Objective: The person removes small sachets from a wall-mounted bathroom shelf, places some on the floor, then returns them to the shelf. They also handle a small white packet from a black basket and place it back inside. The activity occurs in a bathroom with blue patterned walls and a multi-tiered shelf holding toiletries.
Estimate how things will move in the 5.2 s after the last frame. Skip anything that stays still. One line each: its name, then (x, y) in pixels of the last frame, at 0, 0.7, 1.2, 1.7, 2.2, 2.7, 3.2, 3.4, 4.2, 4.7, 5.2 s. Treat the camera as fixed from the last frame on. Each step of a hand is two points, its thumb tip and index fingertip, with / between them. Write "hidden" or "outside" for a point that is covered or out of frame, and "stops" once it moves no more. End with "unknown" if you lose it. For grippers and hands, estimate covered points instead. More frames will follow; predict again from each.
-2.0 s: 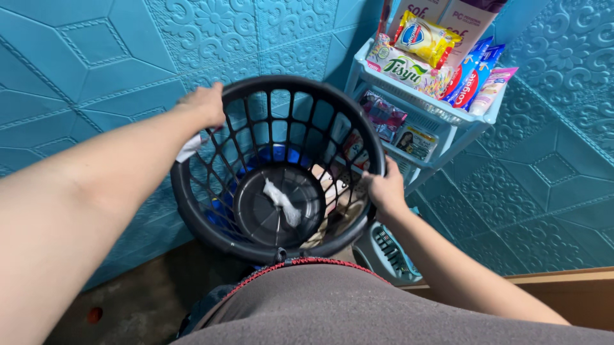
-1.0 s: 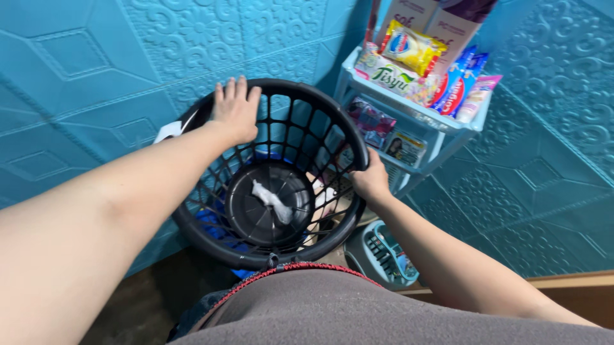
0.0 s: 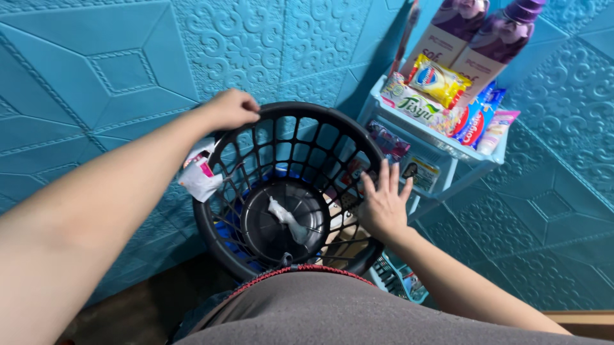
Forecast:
pink and white wrapper: (200, 173) (190, 179) (181, 183) (187, 192) (183, 192) (192, 205) (196, 177) (205, 180) (231, 172) (261, 168) (275, 176)
left hand: (255, 120)/(254, 110) (205, 158)/(202, 143) (200, 161)/(200, 149) (201, 165)/(204, 157) (199, 179)/(198, 157) (192, 184)/(189, 169) (184, 157)/(178, 137) (185, 145)/(175, 126) (236, 153)/(228, 143) (263, 155)/(255, 166) (278, 164)/(279, 166)
right hand: (365, 208)/(365, 174) (242, 209)/(238, 170) (220, 217)/(207, 184) (223, 210)/(216, 199) (224, 160)/(219, 177) (208, 199)/(204, 191) (224, 183)/(217, 180) (229, 181)/(225, 177) (248, 151)/(240, 158) (279, 152)/(267, 147) (292, 172)/(287, 177)

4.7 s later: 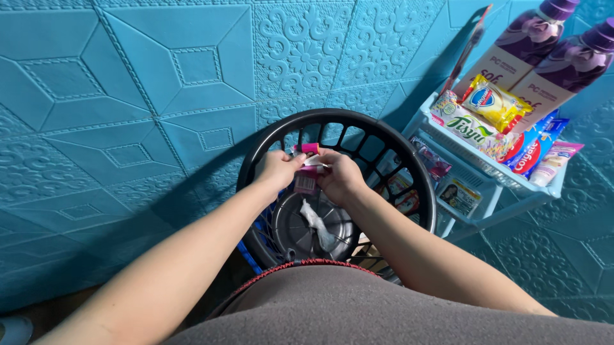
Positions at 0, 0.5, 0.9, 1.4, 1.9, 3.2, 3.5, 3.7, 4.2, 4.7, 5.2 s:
black plastic laundry basket: (334, 196) (334, 196) (334, 196) (334, 196) (334, 196) (320, 196) (320, 199) (319, 199) (319, 203) (319, 210) (323, 225)
pink and white wrapper: (307, 168) (317, 181) (314, 190) (301, 213) (293, 220) (294, 244) stops
left hand: (305, 158)/(295, 167) (318, 168)/(318, 171) (314, 181)/(311, 178) (310, 206)/(305, 205) (302, 215)/(297, 211) (305, 134)/(309, 127) (297, 141)/(308, 120) (296, 143)/(307, 122) (291, 149)/(301, 131) (292, 151)/(302, 114) (303, 157)/(314, 124)
right hand: (322, 157)/(311, 150) (331, 178)/(324, 182) (324, 189)/(317, 183) (310, 211)/(310, 211) (325, 225)/(323, 223) (397, 236)/(412, 222) (390, 262)/(424, 233) (391, 254)/(423, 235) (382, 259)/(402, 256) (378, 273)/(402, 268) (354, 304)/(349, 311)

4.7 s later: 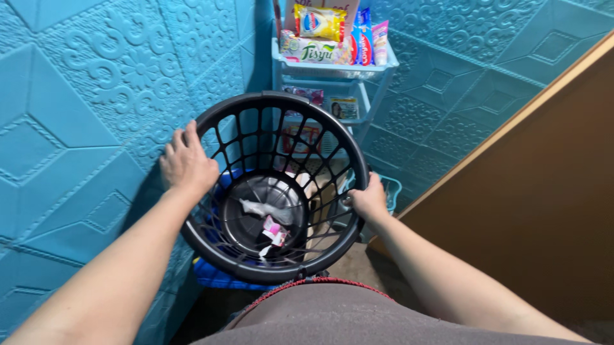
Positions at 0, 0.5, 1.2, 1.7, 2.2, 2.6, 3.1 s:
black plastic laundry basket: (274, 188) (289, 195) (383, 206) (454, 241) (478, 267) (496, 288) (510, 298)
left hand: (209, 160)/(189, 122) (224, 157)/(208, 122) (329, 149)/(317, 131) (398, 191)/(384, 176) (423, 229)/(411, 224) (450, 235)/(440, 233) (473, 244)/(451, 245)
right hand: (351, 192)/(362, 175) (355, 227)/(355, 235) (440, 264)/(440, 263) (519, 296)/(517, 297) (548, 319)/(542, 321) outside outside

